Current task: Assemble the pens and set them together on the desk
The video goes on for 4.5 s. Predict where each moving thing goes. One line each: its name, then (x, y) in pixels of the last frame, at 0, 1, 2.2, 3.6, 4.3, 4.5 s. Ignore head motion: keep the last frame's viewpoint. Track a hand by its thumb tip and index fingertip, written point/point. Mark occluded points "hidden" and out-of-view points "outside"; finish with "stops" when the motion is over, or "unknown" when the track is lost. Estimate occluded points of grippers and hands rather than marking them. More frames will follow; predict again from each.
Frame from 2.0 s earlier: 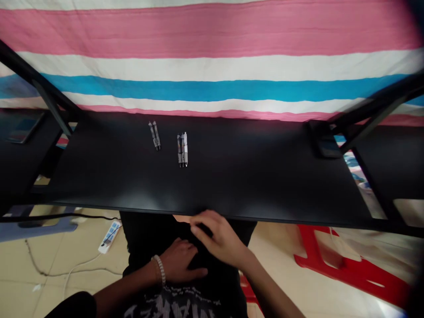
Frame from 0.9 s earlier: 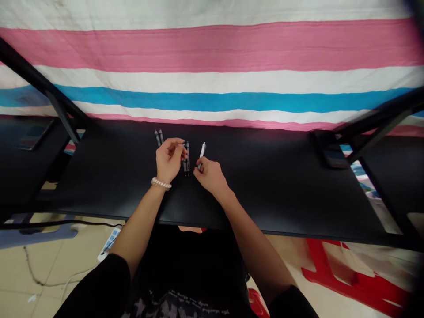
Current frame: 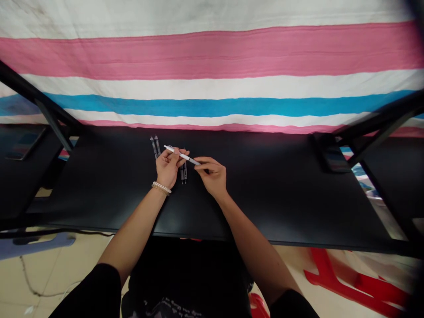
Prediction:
white pen: (182, 155) (173, 152) (180, 156) hidden (154, 153) (154, 153)
clear black pen: (185, 170) (185, 170) (185, 170) (185, 170) (188, 163) (191, 162)
left hand: (179, 148)/(179, 150) (169, 145)/(168, 148) (177, 148)/(176, 148) unknown
right hand: (193, 165)/(193, 163) (194, 164)/(193, 160) (195, 163)/(193, 169) (185, 176)/(184, 177) (190, 175)/(185, 174) (192, 172)/(186, 171)

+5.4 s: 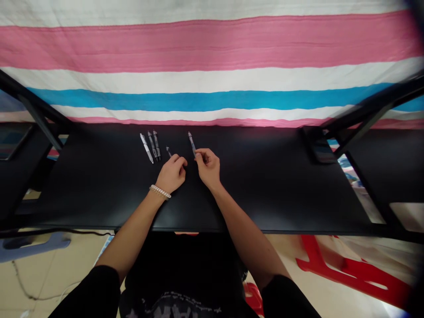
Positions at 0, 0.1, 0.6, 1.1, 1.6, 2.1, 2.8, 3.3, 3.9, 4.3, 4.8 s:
clear black pen: (193, 148) (193, 147) (199, 143) (177, 155) (179, 153) (177, 152) (172, 151) (177, 154) (175, 152) (171, 155) (128, 161)
clear black pen: (171, 156) (171, 155) (190, 163) (191, 169) stops
left hand: (180, 169)/(187, 168) (179, 170)/(186, 169) (192, 172)/(195, 173) (169, 144)/(172, 147) (169, 144)/(173, 148) (168, 143)/(171, 148) (162, 141)/(166, 146) (169, 144)/(173, 149) (166, 142)/(169, 147) (156, 138)/(162, 148) (98, 144)/(110, 159)
right hand: (197, 153)/(194, 152) (197, 153)/(195, 152) (201, 150)/(200, 149) (189, 158)/(186, 158) (193, 156)/(189, 156) (191, 157)/(190, 154) (191, 157)/(191, 157) (190, 157)/(188, 158) (189, 158)/(187, 162) (189, 159)/(186, 168) (190, 158)/(190, 167)

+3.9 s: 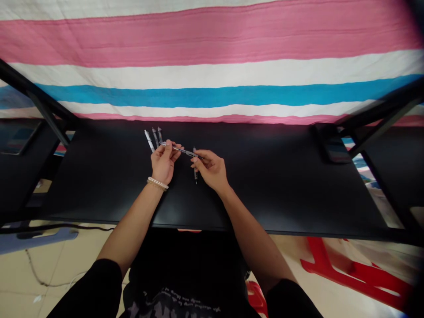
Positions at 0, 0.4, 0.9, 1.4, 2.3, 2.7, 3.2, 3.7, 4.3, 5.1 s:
clear black pen: (180, 149) (176, 153) (132, 157) (136, 149) (151, 146) stops
clear black pen: (195, 167) (195, 167) (195, 167) (195, 165) (191, 155) (187, 157) (185, 152) (184, 152) (179, 148) (184, 152)
left hand: (171, 139)/(174, 144) (161, 135)/(166, 145) (103, 140)/(115, 156) (107, 137)/(127, 134) (147, 141)/(149, 139) (175, 144)/(181, 143) (178, 145)/(175, 144) (177, 145)/(174, 145) (167, 140)/(166, 142) (178, 144)/(174, 140)
right hand: (194, 156)/(192, 160) (194, 157)/(191, 166) (195, 156)/(195, 165) (190, 169)/(190, 166) (190, 159)/(193, 155) (188, 164)/(190, 159) (193, 157)/(188, 156) (192, 158)/(192, 155) (197, 156)/(197, 156) (193, 158)/(192, 156)

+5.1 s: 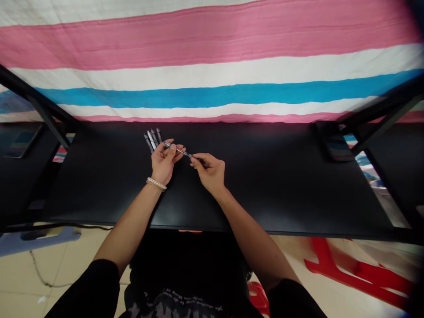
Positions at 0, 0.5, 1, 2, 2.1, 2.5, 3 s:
clear black pen: (182, 152) (182, 152) (182, 151) (180, 152) (181, 153) (178, 154) (138, 159)
left hand: (176, 145)/(173, 141) (176, 144)/(167, 133) (175, 143)/(164, 134) (176, 144)/(172, 142) (176, 144)/(173, 142) (173, 142)/(171, 142) (116, 139)/(123, 147)
right hand: (192, 159)/(191, 156) (190, 159)/(190, 157) (187, 162)/(190, 153) (189, 158)/(190, 162) (190, 156)/(190, 168) (185, 162)/(183, 165) (191, 157)/(189, 162)

